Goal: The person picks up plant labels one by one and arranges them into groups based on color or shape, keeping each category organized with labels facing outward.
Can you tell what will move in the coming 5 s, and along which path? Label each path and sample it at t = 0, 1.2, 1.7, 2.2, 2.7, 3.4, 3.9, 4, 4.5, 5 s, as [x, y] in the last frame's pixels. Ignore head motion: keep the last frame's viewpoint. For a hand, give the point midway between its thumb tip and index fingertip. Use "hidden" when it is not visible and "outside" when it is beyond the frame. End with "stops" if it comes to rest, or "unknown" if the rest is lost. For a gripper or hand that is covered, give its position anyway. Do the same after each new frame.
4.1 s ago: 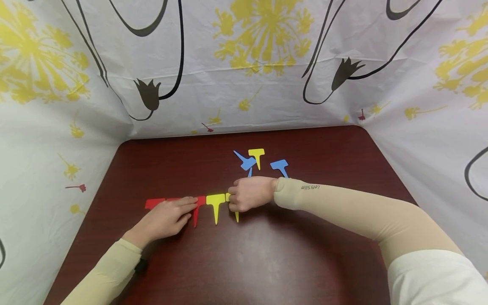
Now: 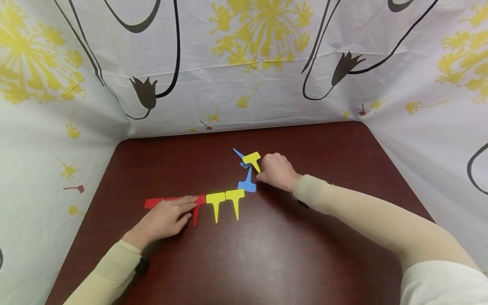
yellow T-shaped plant label: [253, 161] [258, 189] [257, 192] stops
right hand: [268, 177] [277, 208] [273, 213] [265, 198] [262, 205] [262, 204] [263, 185] [263, 180] [258, 167] [254, 167]

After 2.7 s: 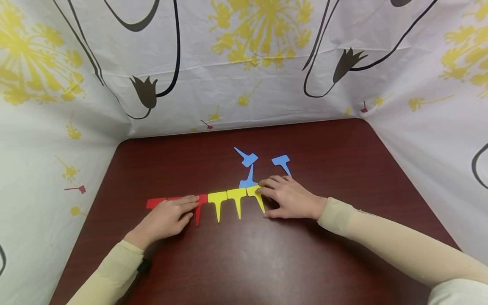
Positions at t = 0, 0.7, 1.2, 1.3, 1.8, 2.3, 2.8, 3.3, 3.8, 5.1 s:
blue T-shaped plant label: [249, 181] [249, 181] [249, 181] [249, 181] [249, 181] [248, 181] [246, 180] [244, 170] [252, 165] [275, 184]
right hand: [264, 204] [264, 203] [265, 184] [264, 179] [259, 166] [256, 165] [255, 164] [265, 159] [278, 163] [295, 205]

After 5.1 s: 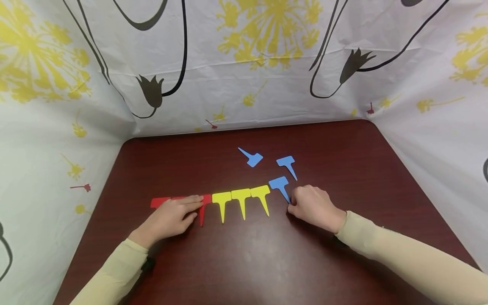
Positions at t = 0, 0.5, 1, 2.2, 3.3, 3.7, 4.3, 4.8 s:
right hand: [300, 207] [271, 207] [275, 195] [284, 194] [257, 155] [255, 158] stops

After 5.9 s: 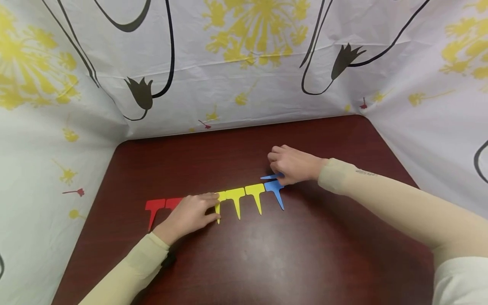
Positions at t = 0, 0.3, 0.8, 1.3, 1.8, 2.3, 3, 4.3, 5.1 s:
blue T-shaped plant label: [274, 176] [289, 183] [295, 190] [300, 188] [301, 186] [297, 185] stops
right hand: [286, 175] [295, 182] [301, 189] [309, 189] [309, 185] [305, 183] [301, 182] [285, 172] [295, 168]

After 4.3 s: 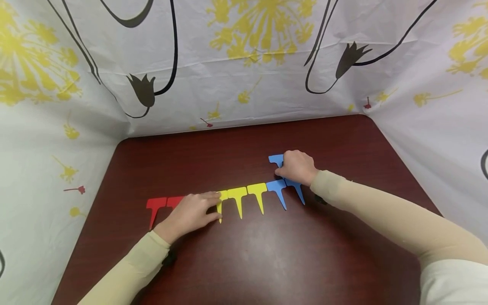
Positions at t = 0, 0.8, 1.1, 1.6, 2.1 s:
blue T-shaped plant label: [278, 161] [286, 155] [300, 159] [316, 171] [318, 178]
right hand: [288, 172] [298, 168] [312, 172] [330, 184] [331, 193]

